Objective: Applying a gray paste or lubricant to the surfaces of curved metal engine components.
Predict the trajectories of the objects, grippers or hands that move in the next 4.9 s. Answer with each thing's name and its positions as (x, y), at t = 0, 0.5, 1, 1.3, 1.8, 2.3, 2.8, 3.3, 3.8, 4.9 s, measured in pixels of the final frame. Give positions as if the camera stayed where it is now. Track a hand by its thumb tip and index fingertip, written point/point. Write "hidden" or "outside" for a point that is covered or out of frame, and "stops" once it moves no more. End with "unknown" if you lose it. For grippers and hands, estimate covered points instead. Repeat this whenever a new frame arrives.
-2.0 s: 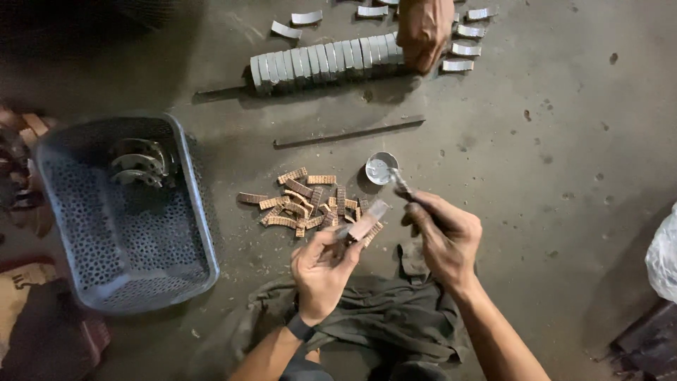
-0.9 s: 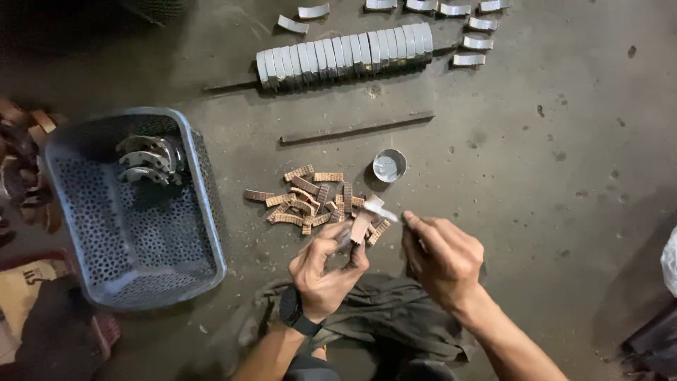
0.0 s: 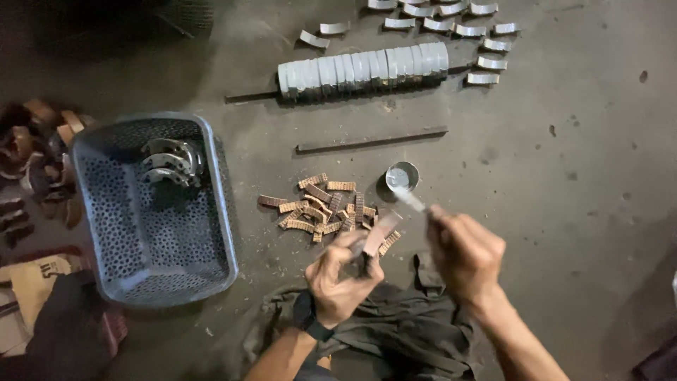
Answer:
small metal spatula with dark handle: (422, 207) (443, 200) (429, 211) (406, 212) (401, 230) (392, 231) (397, 236) (405, 221) (437, 208) (407, 196)
curved brake lining piece: (380, 233) (345, 218) (268, 150) stops
curved ribbed brake lining piece: hidden hidden hidden hidden (353, 211) (366, 220) (369, 216) (374, 224) (371, 222) (384, 229)
left hand: (375, 250)/(351, 251) (351, 235)/(334, 231) (277, 177)/(264, 158) (297, 191)/(293, 185) (345, 236)/(333, 228) (362, 245)/(338, 248) (366, 242)/(342, 244) (372, 249)/(353, 248) (351, 235)/(346, 215) (377, 246)/(369, 227)
right hand: (430, 226)/(431, 217) (444, 208)/(447, 200) (434, 218)/(433, 217) (415, 226)/(410, 228) (406, 242)/(408, 224) (404, 247)/(399, 227) (410, 249)/(408, 241) (413, 230)/(413, 231) (444, 220)/(441, 223) (408, 213)/(408, 209)

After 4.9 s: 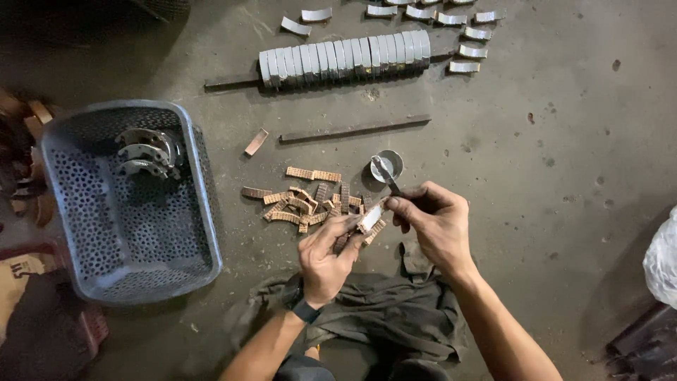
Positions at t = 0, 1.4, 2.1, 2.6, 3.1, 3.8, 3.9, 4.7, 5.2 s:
small metal spatula with dark handle: (392, 185) (371, 211) (395, 206) (394, 201) (389, 205) (387, 216) (389, 208) (402, 215) (417, 210)
curved ribbed brake lining piece: (370, 218) (352, 202) (338, 201) (341, 201) (352, 209) (358, 212) (358, 212) (312, 17) outside
left hand: (363, 236)/(355, 217) (348, 225)/(331, 222) (334, 224)/(322, 221) (335, 224)/(325, 218) (352, 230)/(330, 232) (357, 234)/(337, 234) (358, 234)/(338, 234) (300, 29)/(288, 33) (262, 27)/(258, 6)
right hand: (394, 202)/(394, 198) (374, 220)/(379, 209) (404, 214)/(402, 213) (401, 213)/(397, 211) (399, 215)/(399, 209) (396, 222)/(397, 218) (399, 217)/(400, 213) (409, 221)/(409, 233) (422, 215)/(420, 216)

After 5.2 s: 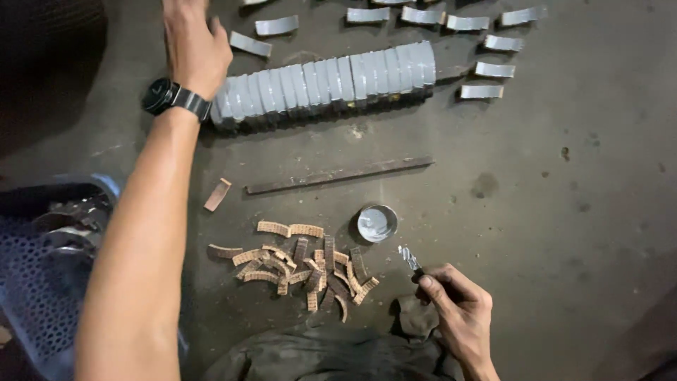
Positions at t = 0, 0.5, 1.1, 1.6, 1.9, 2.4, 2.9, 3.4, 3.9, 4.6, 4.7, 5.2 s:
small metal spatula with dark handle: (417, 272) (424, 263) (406, 294) (376, 344) (367, 337) (380, 342) (359, 347) (429, 336) (384, 346) (363, 333) (369, 323) (377, 345)
curved brake lining piece: (250, 44) (247, 49) (290, 357) outside outside outside outside outside outside outside outside outside
left hand: (215, 23)/outside (230, 61)/(223, 43) (302, 319)/(278, 313) outside outside outside outside (322, 351)/(295, 344) (291, 352)/(273, 333) (321, 377)/outside (326, 374)/outside outside
right hand: (422, 281)/(420, 280) (420, 280)/(426, 270) (419, 316)/(411, 303) (391, 363)/(392, 349) (378, 357)/(376, 342) (395, 360)/(394, 346) (381, 362)/(376, 353) (424, 357)/(414, 352) (399, 361)/(394, 356) (370, 354)/(367, 347) (386, 340)/(383, 333) (386, 354)/(389, 349)

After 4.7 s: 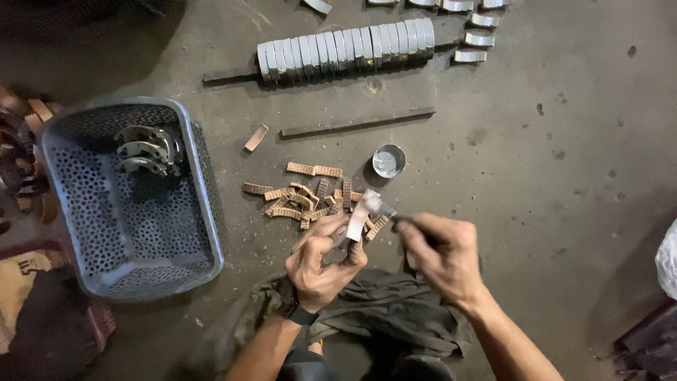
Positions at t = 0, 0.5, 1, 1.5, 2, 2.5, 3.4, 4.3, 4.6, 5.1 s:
small metal spatula with dark handle: (392, 216) (401, 215) (410, 199) (438, 183) (395, 212) (409, 189) (389, 224) (395, 211) (388, 220) (405, 207)
curved brake lining piece: (361, 215) (372, 220) (375, 220) (376, 216) (366, 248) (379, 223) (365, 212) (359, 219) (361, 218) (355, 215)
left hand: (362, 238)/(334, 239) (375, 244)/(346, 246) (375, 242)/(349, 246) (376, 243)/(349, 242) (357, 229)/(377, 206) (369, 251)/(358, 224) (360, 233)/(340, 235) (363, 238)/(339, 240) stops
right hand: (407, 225)/(404, 226) (408, 226)/(411, 211) (422, 214)/(421, 201) (439, 197)/(445, 186) (402, 229)/(395, 210) (407, 214)/(405, 198) (407, 228)/(410, 218) (402, 232)/(405, 216) (396, 238)/(396, 223) (415, 219)/(414, 207)

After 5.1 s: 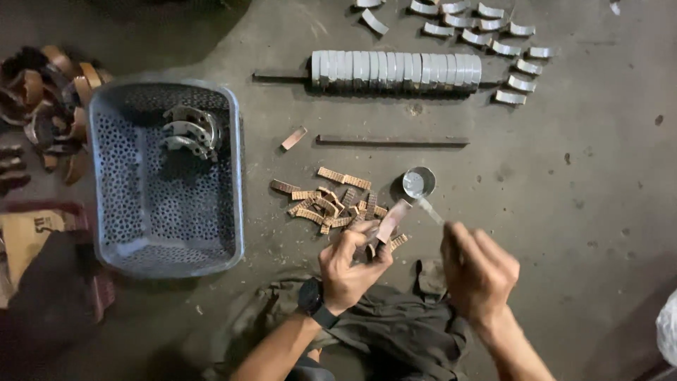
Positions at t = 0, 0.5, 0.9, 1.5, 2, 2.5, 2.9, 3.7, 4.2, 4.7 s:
small metal spatula with dark handle: (438, 219) (428, 219) (440, 217) (431, 247) (435, 244) (446, 194) (440, 224) (430, 219) (425, 229) (420, 236)
curved brake lining piece: (391, 220) (390, 228) (303, 161) (300, 157) stops
curved brake lining piece: (374, 22) (374, 22) (374, 22) (374, 22) (366, 26) (368, 176) (366, 201) (403, 224) stops
left hand: (389, 246)/(366, 242) (386, 250)/(365, 245) (304, 176)/(295, 170) (331, 55)/(344, 38) (346, 42)/(349, 21) (347, 192)/(346, 175) (357, 228)/(345, 216) (395, 250)/(372, 248) stops
right hand: (446, 232)/(448, 220) (432, 238)/(433, 226) (447, 228)/(452, 218) (432, 254)/(437, 246) (436, 248)/(441, 240) (452, 211)/(444, 205) (444, 238)/(446, 225) (439, 231)/(442, 216) (430, 244)/(432, 228) (429, 253)/(432, 236)

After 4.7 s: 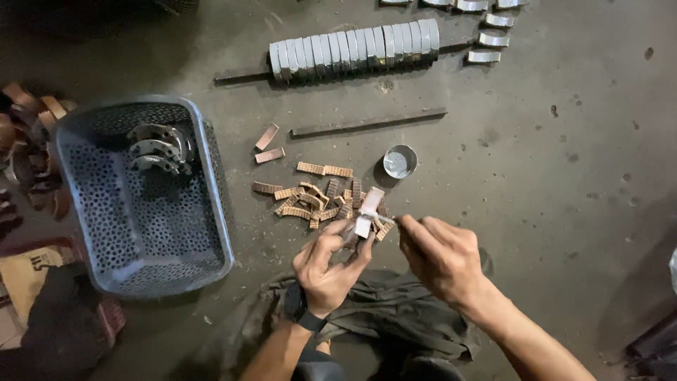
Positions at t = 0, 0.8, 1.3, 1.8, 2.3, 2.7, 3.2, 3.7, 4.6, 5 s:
small metal spatula with dark handle: (392, 221) (424, 185) (428, 182) (421, 207) (447, 175) (385, 213) (415, 182) (389, 211) (395, 208) (392, 222)
curved brake lining piece: (368, 212) (366, 209) (368, 209) (371, 209) (365, 212) (363, 247) (381, 216) (365, 204) stops
left hand: (370, 237)/(344, 241) (368, 235)/(343, 236) (373, 237)/(346, 238) (374, 235)/(348, 237) (347, 227)/(340, 206) (355, 225)/(373, 207) (365, 241)/(356, 225) (365, 230)/(344, 226) (365, 232)/(342, 233) (366, 231)/(341, 234)
right hand: (404, 237)/(404, 220) (426, 204)/(430, 189) (432, 197)/(435, 183) (432, 213)/(432, 201) (449, 192)/(447, 183) (389, 234)/(383, 210) (408, 208)/(408, 187) (397, 227)/(398, 211) (405, 222)/(408, 204) (409, 232)/(408, 217)

